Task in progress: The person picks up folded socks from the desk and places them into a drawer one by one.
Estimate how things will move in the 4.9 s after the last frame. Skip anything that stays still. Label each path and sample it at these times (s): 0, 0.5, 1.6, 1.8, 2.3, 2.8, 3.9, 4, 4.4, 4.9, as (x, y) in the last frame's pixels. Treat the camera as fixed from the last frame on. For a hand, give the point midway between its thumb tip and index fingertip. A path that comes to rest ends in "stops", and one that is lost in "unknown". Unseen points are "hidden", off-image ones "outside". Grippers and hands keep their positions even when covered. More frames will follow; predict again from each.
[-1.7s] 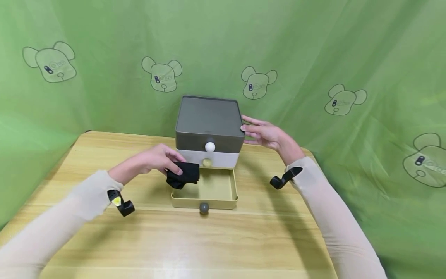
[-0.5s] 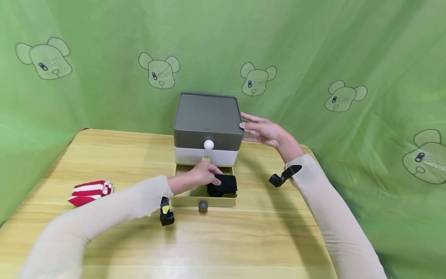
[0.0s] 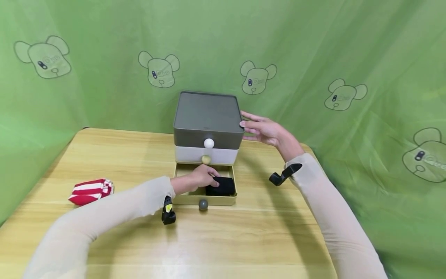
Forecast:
red and white striped socks: (91, 191) (91, 191) (91, 191) (91, 191) (91, 191) (91, 191) (91, 192) (93, 190) (107, 185) (137, 177)
left hand: (231, 181) (229, 178) (219, 174) (215, 171) (178, 161) (132, 169) (109, 185) (110, 185) (124, 179) (154, 169)

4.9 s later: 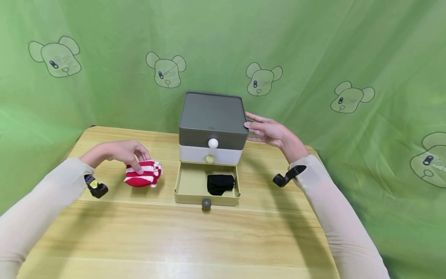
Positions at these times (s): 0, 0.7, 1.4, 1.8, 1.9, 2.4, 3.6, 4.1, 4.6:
red and white striped socks: (143, 174) (174, 164) (193, 172) (197, 172) (197, 173) (195, 177) stops
left hand: (158, 168) (188, 158) (207, 167) (209, 168) (209, 168) (207, 174) (209, 176) (208, 176) (208, 173)

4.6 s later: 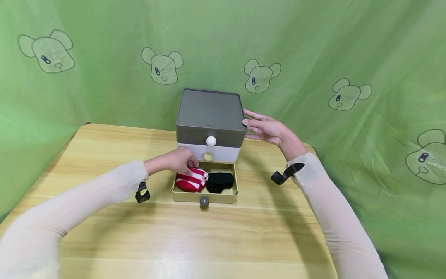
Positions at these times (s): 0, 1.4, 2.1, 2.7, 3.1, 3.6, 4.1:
yellow drawer with gray knob: (205, 184) (205, 184) (205, 184) (206, 176) (206, 172) (206, 170) hidden
left hand: (206, 171) (212, 209) (215, 204) (217, 195) (216, 189) (216, 179) unknown

